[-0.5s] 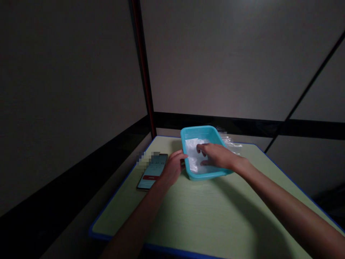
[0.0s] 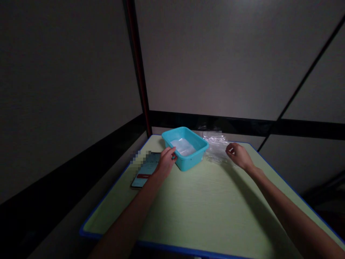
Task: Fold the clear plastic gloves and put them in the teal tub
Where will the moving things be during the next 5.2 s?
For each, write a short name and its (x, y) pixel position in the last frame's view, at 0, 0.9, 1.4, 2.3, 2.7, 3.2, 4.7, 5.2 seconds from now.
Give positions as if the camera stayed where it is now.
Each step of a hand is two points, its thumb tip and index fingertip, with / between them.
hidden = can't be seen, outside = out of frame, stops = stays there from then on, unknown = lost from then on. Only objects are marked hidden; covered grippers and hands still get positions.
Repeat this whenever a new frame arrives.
teal plastic tub: (185, 147) (185, 140) stops
clear plastic glove: (185, 149) (185, 139) stops
clear plastic glove: (217, 153) (215, 152) (213, 162) (205, 159) (214, 175) (210, 169) (210, 197) (209, 198)
left hand: (177, 149)/(173, 152) (176, 145)/(175, 147) (194, 162)/(191, 157) (192, 156)/(199, 159) (193, 160)/(203, 168) (199, 173)/(202, 175) (198, 169)/(194, 171) (193, 163)/(193, 168)
right hand: (228, 151)/(226, 151) (219, 158)/(219, 153) (222, 163)/(222, 161) (226, 152)/(220, 153) (219, 173)/(217, 173) (212, 155)/(208, 151) (217, 169)/(221, 166) (220, 172)/(221, 168)

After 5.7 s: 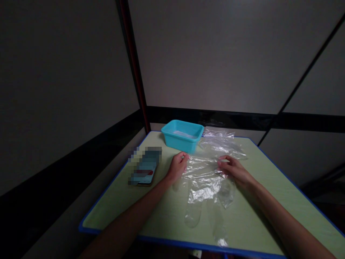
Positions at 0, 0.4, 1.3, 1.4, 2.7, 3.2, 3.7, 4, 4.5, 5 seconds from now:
clear plastic glove: (207, 187) (208, 184) (211, 181) (214, 179) (215, 206) (220, 205) (217, 203) (218, 204) (216, 204) (215, 201)
left hand: (190, 156)/(189, 160) (187, 153)/(187, 157) (185, 153)/(186, 157) (184, 153)/(185, 157) (199, 186)/(205, 172) (204, 180)/(204, 167) (189, 168)/(196, 162) (185, 168)/(192, 170) (202, 183)/(204, 168) (199, 181)/(195, 166)
right hand: (217, 163)/(219, 160) (218, 164)/(222, 167) (222, 158)/(225, 162) (226, 154)/(230, 158) (214, 166)/(214, 166) (220, 168)/(221, 168) (219, 168)/(217, 161) (225, 191)/(216, 178) (202, 189)/(200, 168) (226, 214)/(212, 182)

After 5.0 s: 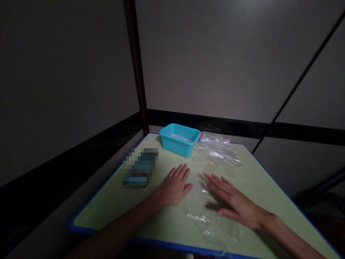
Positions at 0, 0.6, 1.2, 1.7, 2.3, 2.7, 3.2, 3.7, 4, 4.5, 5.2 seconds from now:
clear plastic glove: (208, 205) (205, 201) (205, 196) (205, 196) (198, 198) (197, 207) (199, 218) (198, 218) (198, 211) (198, 187) (196, 190)
left hand: (193, 185)/(190, 170) (191, 211)/(197, 200) (201, 257)/(210, 215) (194, 249)/(203, 208) outside/(202, 222) outside/(219, 237) (190, 237)/(199, 203) (185, 198)/(194, 203) (184, 198)/(194, 206) (189, 198)/(194, 205) (185, 185)/(188, 189)
right hand: (217, 218)/(206, 186) (219, 204)/(220, 215) (214, 255)/(205, 209) (221, 256)/(214, 208) (215, 202)/(207, 179) (199, 186)/(189, 174) (213, 227)/(203, 191) outside/(204, 239) (223, 238)/(205, 228) (218, 185)/(210, 192) (208, 191)/(209, 187)

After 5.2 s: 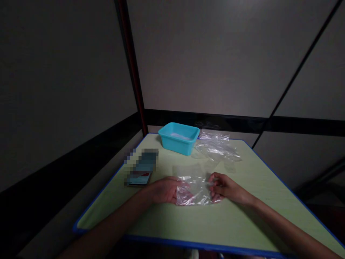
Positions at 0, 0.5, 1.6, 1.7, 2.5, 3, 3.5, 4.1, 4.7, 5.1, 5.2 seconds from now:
clear plastic glove: (197, 187) (198, 185) (196, 186) (196, 186) (202, 188) (204, 195) (201, 197) stops
left hand: (186, 183)/(189, 187) (178, 180)/(174, 173) (190, 223)/(194, 194) (189, 221)/(194, 195) (185, 168)/(184, 172) (190, 166)/(190, 159) (176, 178)/(178, 173) (203, 214)/(199, 180) (184, 202)/(193, 194) (182, 201)/(192, 191) (182, 201)/(192, 190)
right hand: (209, 188)/(211, 184) (215, 188)/(218, 179) (219, 217)/(209, 188) (220, 206)/(210, 190) (226, 190)/(225, 191) (225, 206)/(227, 206) (228, 201)/(226, 195) (220, 220)/(207, 180) (233, 220)/(227, 222) stops

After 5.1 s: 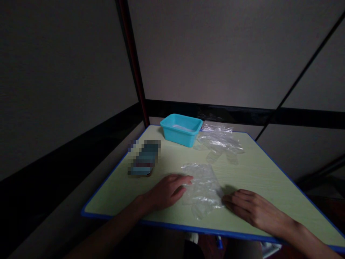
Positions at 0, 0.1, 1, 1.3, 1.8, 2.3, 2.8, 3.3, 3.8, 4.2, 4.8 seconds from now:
clear plastic glove: (203, 189) (202, 188) (199, 180) (198, 172) (198, 171) (196, 172) (200, 171) (202, 173) (200, 171) (198, 179) (199, 178)
left hand: (184, 190)/(194, 181) (183, 190)/(193, 180) (183, 182)/(188, 170) (181, 169)/(183, 160) (182, 169)/(181, 160) (183, 169)/(181, 160) (195, 171)/(197, 163) (208, 188)/(201, 166) (194, 187)/(192, 163) (179, 175)/(183, 160) (194, 200)/(200, 187)
right hand: (233, 208)/(225, 209) (234, 209)/(225, 209) (220, 185)/(214, 184) (216, 172)/(215, 162) (218, 174)/(213, 163) (206, 183)/(204, 163) (208, 181)/(205, 166) (208, 181)/(205, 166) (209, 182)/(207, 164) (218, 202)/(210, 181) (215, 190)/(209, 191)

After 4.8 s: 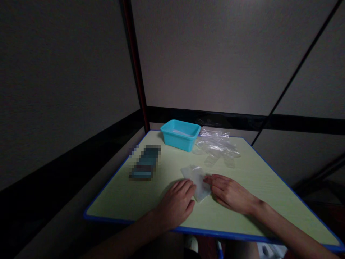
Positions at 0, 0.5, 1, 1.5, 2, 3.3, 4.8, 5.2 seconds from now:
clear plastic glove: (182, 134) (182, 134) (182, 134) (182, 134) (182, 134) (182, 134) (181, 134) (186, 143)
clear plastic glove: (198, 181) (197, 179) (195, 174) (192, 174) (192, 178) (194, 176) (203, 164) (211, 152)
left hand: (193, 202)/(198, 190) (191, 185)/(194, 191) (188, 181)/(182, 162) (187, 180)/(180, 158) (191, 187)/(193, 172) (185, 198)/(195, 183) (177, 135)/(172, 139) (174, 142)/(171, 143)
right hand: (214, 192)/(208, 194) (209, 188)/(205, 185) (198, 171)/(198, 163) (194, 187)/(188, 169) (192, 195)/(188, 169) (203, 183)/(198, 183) (207, 163)/(204, 160) (214, 151)/(211, 150)

